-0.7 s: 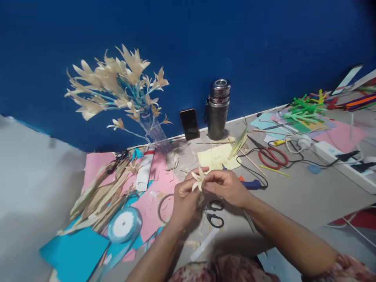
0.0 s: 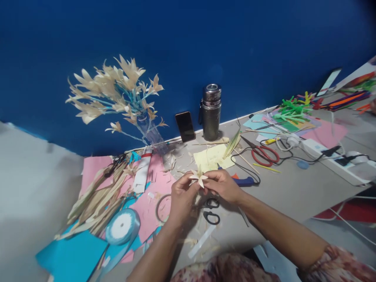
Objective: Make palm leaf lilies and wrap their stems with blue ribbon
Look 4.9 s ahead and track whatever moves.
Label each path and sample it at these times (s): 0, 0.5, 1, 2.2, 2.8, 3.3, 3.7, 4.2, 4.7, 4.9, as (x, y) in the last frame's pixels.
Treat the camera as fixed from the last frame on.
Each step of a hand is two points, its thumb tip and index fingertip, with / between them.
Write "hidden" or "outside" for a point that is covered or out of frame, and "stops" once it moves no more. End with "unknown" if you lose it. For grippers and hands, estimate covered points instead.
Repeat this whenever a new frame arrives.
small palm leaf lily: (199, 177) (202, 179) (206, 184) (202, 180) (187, 181) (148, 218) (155, 215) (164, 209) (147, 217) (137, 218)
left hand: (204, 181)/(202, 182) (198, 181)/(200, 181) (199, 183)/(205, 183) (203, 181)/(203, 185) (192, 184)/(189, 187) (154, 230)/(153, 229) (154, 220)/(154, 224) (163, 216)/(161, 220) (160, 225)/(154, 224) (145, 227)/(142, 233)
right hand: (200, 181)/(205, 193) (207, 176)/(206, 177) (206, 176)/(213, 184) (208, 170)/(209, 178) (247, 156)/(241, 157) (234, 228)/(233, 236) (220, 237)/(224, 242) (216, 235)/(219, 243) (232, 223)/(232, 230) (236, 217)/(237, 224)

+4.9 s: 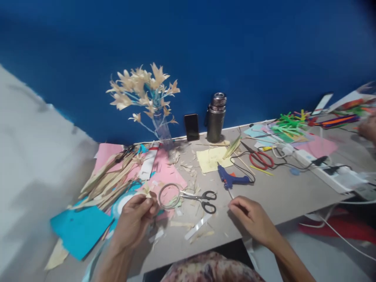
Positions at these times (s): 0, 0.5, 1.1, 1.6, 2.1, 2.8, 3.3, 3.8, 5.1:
small palm leaf lily: (147, 191) (169, 218) (167, 217) (166, 211) (170, 211) (153, 194) (151, 189) (152, 189) (141, 191)
left hand: (154, 198)/(149, 205) (169, 222)/(166, 225) (166, 222)/(166, 224) (167, 217)/(164, 219) (171, 219)/(168, 222) (159, 199)/(154, 205) (157, 192)/(153, 198) (158, 192)/(154, 196) (148, 196)/(143, 196)
right hand: (230, 205)/(230, 212) (218, 204)/(220, 211) (207, 200)/(209, 205) (216, 185)/(216, 190) (170, 249)/(162, 256) (159, 166)/(158, 168) (161, 171)/(161, 170) (179, 142)/(178, 144) (253, 163)/(251, 165)

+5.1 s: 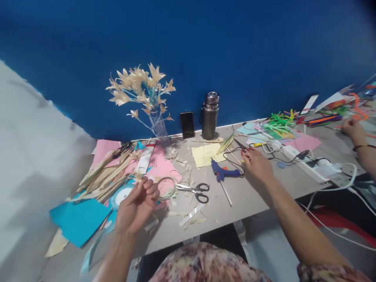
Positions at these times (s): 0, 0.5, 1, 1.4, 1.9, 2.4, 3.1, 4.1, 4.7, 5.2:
small palm leaf lily: (139, 179) (141, 180) (148, 183) (148, 179) (147, 176) (154, 180) (146, 187) (178, 175) (164, 175) (166, 175)
red-handled scissors: (243, 150) (246, 152) (247, 150) (266, 131) (229, 191) (204, 196) (195, 208) (255, 175) stops
left hand: (146, 184)/(141, 184) (148, 185)/(143, 186) (153, 188)/(152, 191) (155, 183)/(149, 187) (154, 179)/(147, 183) (160, 184)/(155, 185) (150, 193)/(145, 194) (180, 182)/(178, 185) (167, 177)/(168, 178) (170, 179)/(172, 178)
right hand: (243, 157)/(242, 159) (246, 151)/(252, 155) (251, 148)/(254, 151) (268, 134)/(265, 131) (229, 189)/(218, 193) (195, 196)/(201, 202) (181, 211)/(196, 219) (215, 179)/(207, 176) (184, 195)/(179, 201) (178, 196)/(175, 208)

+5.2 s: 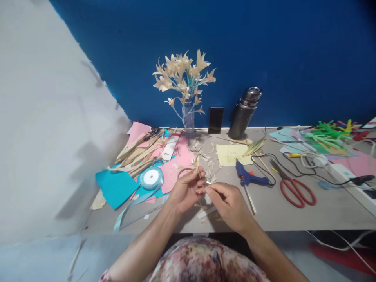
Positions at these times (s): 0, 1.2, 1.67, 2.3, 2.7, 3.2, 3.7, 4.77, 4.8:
small palm leaf lily: (196, 165) (201, 168) (204, 169) (204, 171) (204, 175) (205, 176) (205, 174) (189, 187) (188, 187)
left hand: (200, 170)/(201, 170) (205, 174)/(206, 175) (207, 175)/(207, 178) (210, 178)/(209, 182) (210, 181)/(210, 181) (211, 182)/(211, 185) (209, 181)/(209, 186) (196, 197)/(194, 198) (195, 197)/(193, 199)
right hand: (208, 188)/(203, 199) (208, 190)/(208, 204) (211, 187)/(212, 202) (212, 188)/(214, 204) (213, 187)/(215, 203) (211, 190)/(207, 201) (208, 188)/(206, 198) (198, 205)/(194, 206) (198, 206)/(194, 207)

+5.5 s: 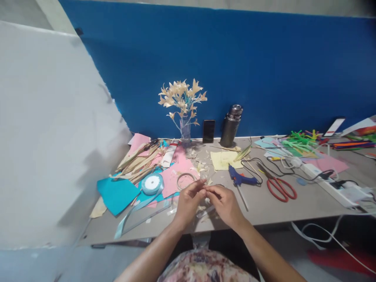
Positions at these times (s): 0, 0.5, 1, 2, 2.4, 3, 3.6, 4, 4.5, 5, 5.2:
small palm leaf lily: (205, 185) (195, 178) (186, 181) (221, 157) (215, 161) (211, 176) (233, 165) (241, 170) (256, 168) stops
thin wire stem: hidden hidden hidden (220, 169) (217, 173) (215, 186) (236, 176) (244, 182) hidden hidden hidden
left hand: (207, 189)/(206, 181) (201, 188)/(202, 189) (194, 187)/(197, 189) (203, 186)/(203, 189) (205, 179)/(207, 180) (199, 174)/(198, 179) (207, 178)/(207, 182) (203, 174)/(204, 179) (191, 188)/(188, 192) (181, 193)/(179, 194) (180, 193)/(179, 195)
right hand: (207, 191)/(202, 193) (204, 192)/(197, 194) (198, 193)/(193, 194) (219, 172)/(217, 174) (216, 177)/(214, 180) (217, 190)/(214, 193) (236, 179)/(234, 182) (248, 186)/(245, 187) (254, 177)/(250, 177) (251, 176)/(247, 177) (251, 176)/(247, 177)

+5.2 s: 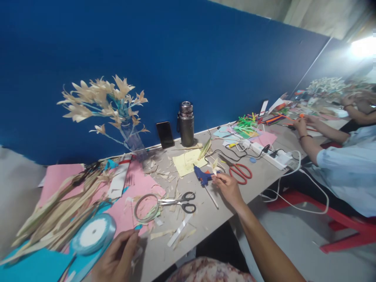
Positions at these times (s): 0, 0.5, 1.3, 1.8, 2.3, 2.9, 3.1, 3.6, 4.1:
small palm leaf lily: (214, 166) (215, 166) (211, 169) (210, 170) (202, 173) (204, 171) stops
left hand: (136, 237)/(137, 237) (143, 231)/(142, 233) (142, 233)/(141, 234) (143, 233)/(142, 234) (145, 233)/(143, 234) (146, 233)/(145, 234) (145, 233)/(145, 235) (146, 230)/(147, 232) (146, 230)/(150, 230)
right hand: (214, 177)/(211, 178) (215, 178)/(211, 178) (214, 179)/(211, 180) (215, 180)/(212, 180) (215, 184)/(213, 186) (215, 185)/(214, 187) (215, 186)/(214, 188) (215, 186)/(215, 189) (214, 184)/(216, 191)

